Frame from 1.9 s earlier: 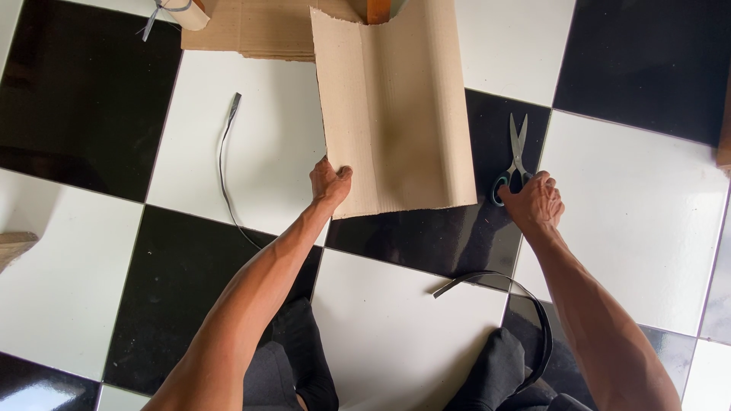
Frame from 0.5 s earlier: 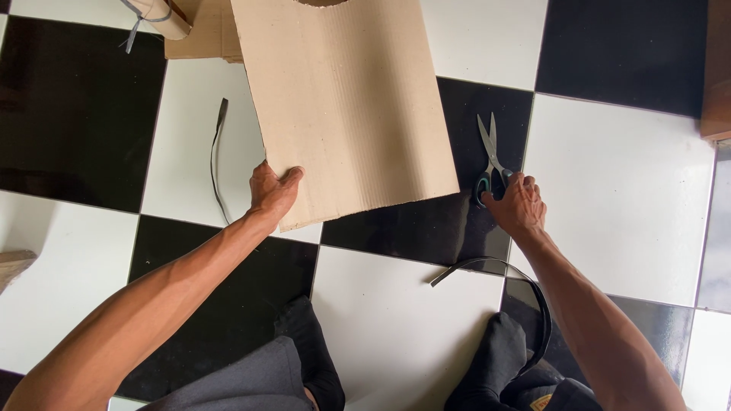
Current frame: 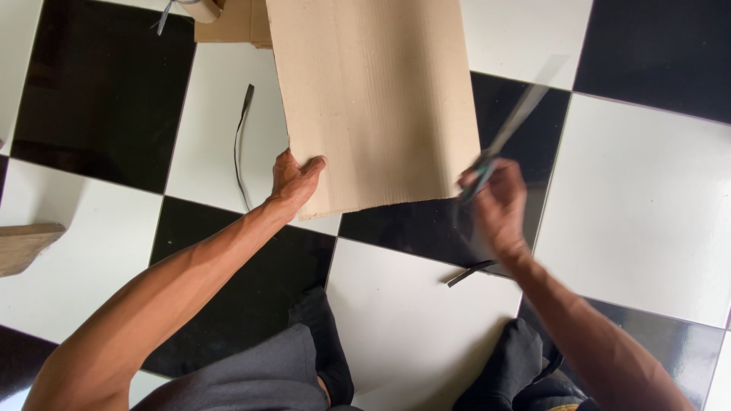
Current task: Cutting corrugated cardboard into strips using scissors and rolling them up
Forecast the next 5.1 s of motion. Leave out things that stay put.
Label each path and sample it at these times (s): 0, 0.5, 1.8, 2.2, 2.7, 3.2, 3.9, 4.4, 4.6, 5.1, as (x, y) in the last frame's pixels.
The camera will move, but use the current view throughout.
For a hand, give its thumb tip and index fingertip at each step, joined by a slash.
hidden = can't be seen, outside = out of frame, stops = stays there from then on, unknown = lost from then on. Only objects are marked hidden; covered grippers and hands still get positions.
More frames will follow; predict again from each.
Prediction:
green-handled scissors: (493, 154) (377, 278) (358, 230) (358, 226) (356, 218) (356, 210) (362, 192) (361, 187) (361, 186) (394, 260)
right hand: (460, 172)/(474, 167) (377, 299)/(371, 302) (353, 244)/(354, 258) (352, 238)/(352, 251) (349, 230)/(352, 246) (348, 223)/(354, 238) (355, 205)/(356, 234) (353, 202)/(358, 229) (354, 203)/(361, 230) (384, 283)/(400, 280)

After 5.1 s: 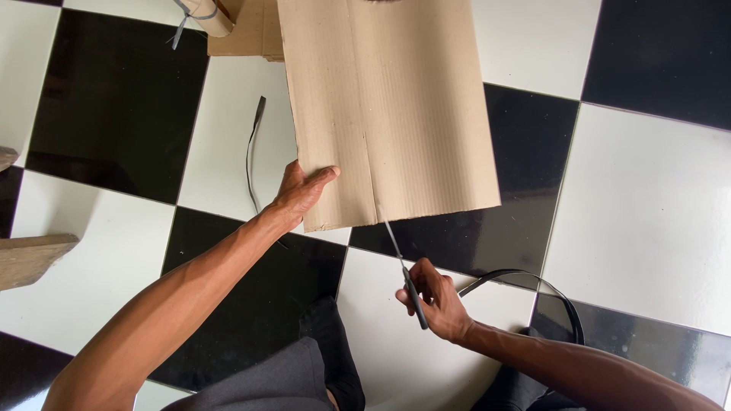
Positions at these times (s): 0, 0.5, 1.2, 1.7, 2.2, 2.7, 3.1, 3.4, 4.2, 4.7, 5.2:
green-handled scissors: (404, 269) (375, 212) (364, 196) (366, 205) (355, 175) (346, 160) (346, 163) (348, 164) (353, 143) (357, 129) (355, 125)
wide corrugated cardboard sheet: (389, 110) (373, 112) (372, 108) (373, 112) (371, 109) (369, 107) (372, 106) (374, 103) (381, 106) stops
left hand: (338, 173)/(332, 179) (324, 168)/(313, 166) (323, 168)/(309, 163) (319, 168)/(305, 165) (323, 167)/(309, 160) (317, 165)/(304, 159) (317, 166)/(305, 159) (317, 165)/(304, 158) (321, 168)/(309, 160) (329, 169)/(315, 162) (330, 168)/(317, 161)
right hand: (395, 294)/(410, 289) (376, 216)/(375, 245) (356, 203)/(366, 230) (361, 210)/(368, 240) (349, 183)/(355, 208) (339, 169)/(345, 193) (337, 173)/(343, 193) (337, 174)/(345, 192) (343, 153)/(352, 175) (346, 139)/(355, 162) (345, 135)/(356, 156)

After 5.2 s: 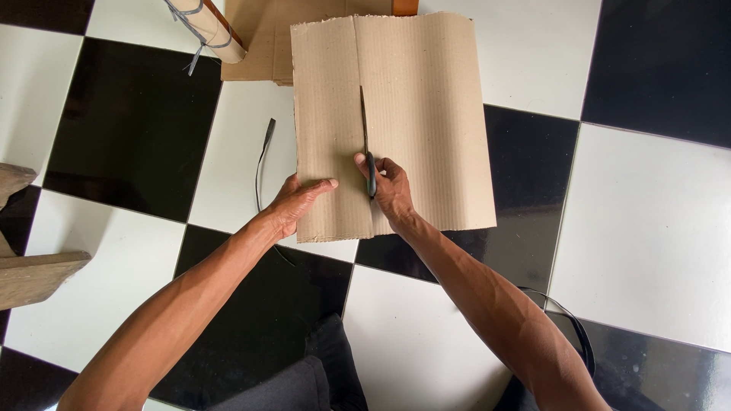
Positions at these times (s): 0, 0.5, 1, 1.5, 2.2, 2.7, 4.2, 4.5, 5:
green-handled scissors: (367, 146) (372, 134) (374, 125) (376, 112) (379, 102) (381, 94) (400, 82) (424, 67) (566, 123)
wide corrugated cardboard sheet: (395, 126) (403, 127) (407, 129) (413, 129) (424, 130) (438, 127) (464, 145) stops
corrugated cardboard strip: hidden hidden hidden hidden hidden (349, 145) (356, 166) (372, 187) (321, 162)
left hand: (343, 185)/(331, 179) (347, 191)/(336, 184) (352, 194)/(340, 188) (355, 194)/(344, 188) (355, 199)/(344, 191) (359, 204)/(349, 197) (367, 228)/(356, 221) (366, 253)/(366, 252) (342, 213)/(328, 211)
right hand: (357, 155)/(368, 175) (359, 143)/(371, 164) (362, 136)/(374, 158) (363, 122)/(374, 146) (366, 114)/(378, 135) (368, 106)/(382, 128) (389, 90)/(404, 113) (416, 78)/(426, 97) (550, 138)/(589, 136)

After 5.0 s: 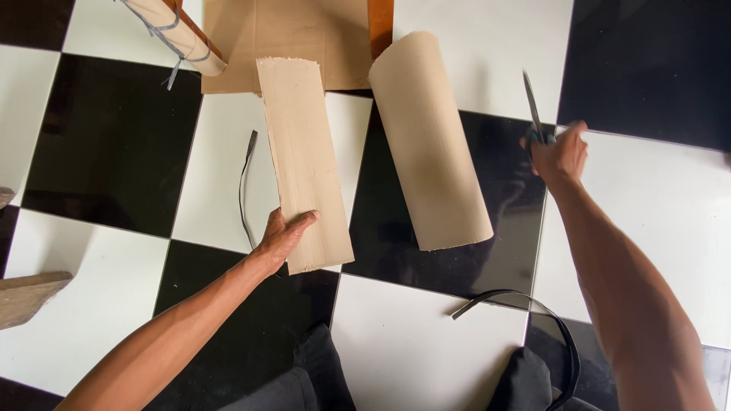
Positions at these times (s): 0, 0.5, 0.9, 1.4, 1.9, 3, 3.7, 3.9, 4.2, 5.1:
green-handled scissors: (537, 123) (546, 171) (552, 182) (552, 182) (552, 182) (552, 182) (552, 182) (552, 182) (552, 182) (564, 178)
wide corrugated cardboard sheet: (429, 142) (429, 142) (429, 142) (395, 167) (439, 146) (652, 162) (642, 166) (652, 156) stops
corrugated cardboard strip: (305, 166) (304, 153) (304, 145) (292, 143) (286, 140) (331, 167) (330, 170) (332, 170) (334, 168) (295, 166)
left hand: (326, 215)/(313, 214) (326, 203)/(313, 206) (325, 195)/(313, 200) (316, 199)/(303, 205) (313, 196)/(301, 201) (339, 210)/(312, 204) (355, 209)/(310, 182) (354, 210)/(312, 181) (357, 209)/(313, 178) (324, 199)/(275, 176)
right hand: (524, 139)/(560, 136) (538, 194)/(549, 193) (469, 178)/(495, 172) (401, 215)/(442, 175) (443, 190)/(464, 178) (606, 205)/(649, 188) (619, 205)/(658, 176) (631, 195)/(672, 164) (603, 190)/(626, 163) (538, 220)/(530, 194)

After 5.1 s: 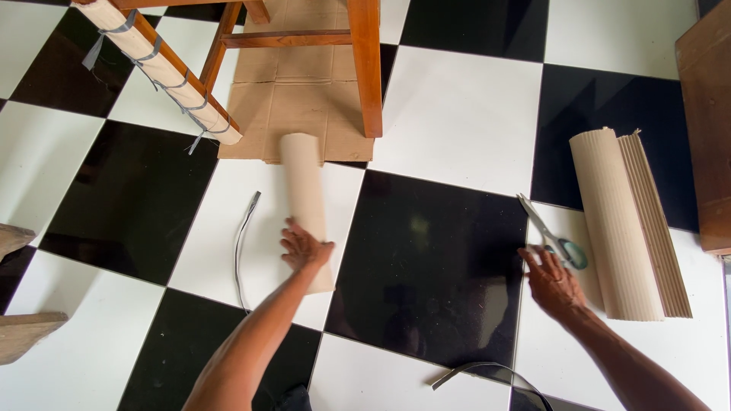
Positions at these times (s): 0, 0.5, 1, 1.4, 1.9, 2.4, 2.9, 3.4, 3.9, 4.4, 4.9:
green-handled scissors: (549, 235) (567, 231) stops
corrugated cardboard strip: (306, 212) (263, 207) (263, 207) (263, 207) (263, 207) (263, 207) (253, 257) (267, 244) (343, 282) (374, 182) (351, 175)
wooden chair: (280, 34) (280, 34) (364, 49) (343, 50) (296, 70) (262, 96) (289, 115) stops
flattened brown cardboard box: (299, 82) (299, 82) (299, 82) (342, 86) (307, 124) (278, 165) (295, 174) stops
left hand: (330, 244)/(287, 219) (353, 161)/(311, 131) (400, 87)/(384, 65) (373, 108)/(366, 102) (373, 158)/(343, 144) (368, 192)/(341, 176) (276, 261)/(226, 247) (283, 242)/(261, 241) (349, 318)/(352, 302) (341, 208)/(336, 209) (332, 208)/(326, 208)
right hand: (532, 277)/(522, 251) (480, 254)/(488, 234) (440, 245)/(457, 226) (441, 244)/(458, 226) (442, 243)/(458, 225) (437, 245)/(453, 221) (424, 257)/(442, 228) (409, 254)/(414, 236) (352, 283)/(352, 274) (386, 195)/(382, 190) (369, 181)/(373, 181)

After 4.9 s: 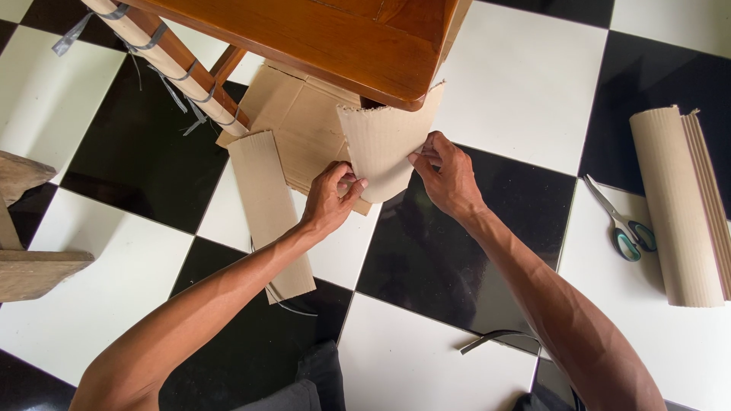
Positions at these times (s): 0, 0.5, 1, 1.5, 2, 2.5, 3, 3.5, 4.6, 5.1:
wide corrugated cardboard sheet: (681, 207) (681, 207) (681, 207) (681, 207) (681, 207) (681, 207) (681, 207) (681, 207) (646, 212) (503, 203)
corrugated cardboard strip: (386, 143) (426, 235) (495, 249) (509, 249) (455, 296) (446, 279) (468, 252) (485, 181) (491, 174) (491, 174)
corrugated cardboard strip: (271, 215) (271, 228) (327, 266) (357, 283) (377, 306) (397, 316) (435, 282) (456, 204) hidden hidden
thin black plastic strap: (268, 288) (268, 288) (340, 303) (404, 387) (421, 406) outside (475, 385) (438, 356) stops
left hand: (365, 180)/(357, 179) (287, 240)/(241, 219) (338, 278)/(334, 282) (338, 285)/(317, 267) (352, 238)/(336, 201) (366, 246)/(356, 228) (428, 185)/(431, 182) (469, 185)/(453, 164) (535, 227)/(515, 202) (488, 227)/(465, 223)
right hand: (414, 155)/(418, 154) (449, 231)/(447, 229) (508, 226)/(498, 223) (522, 224)/(516, 223) (450, 259)/(443, 262) (428, 254)/(429, 258) (460, 240)/(459, 243) (565, 209)/(571, 189) (665, 265)/(628, 241) (523, 253)/(550, 234)

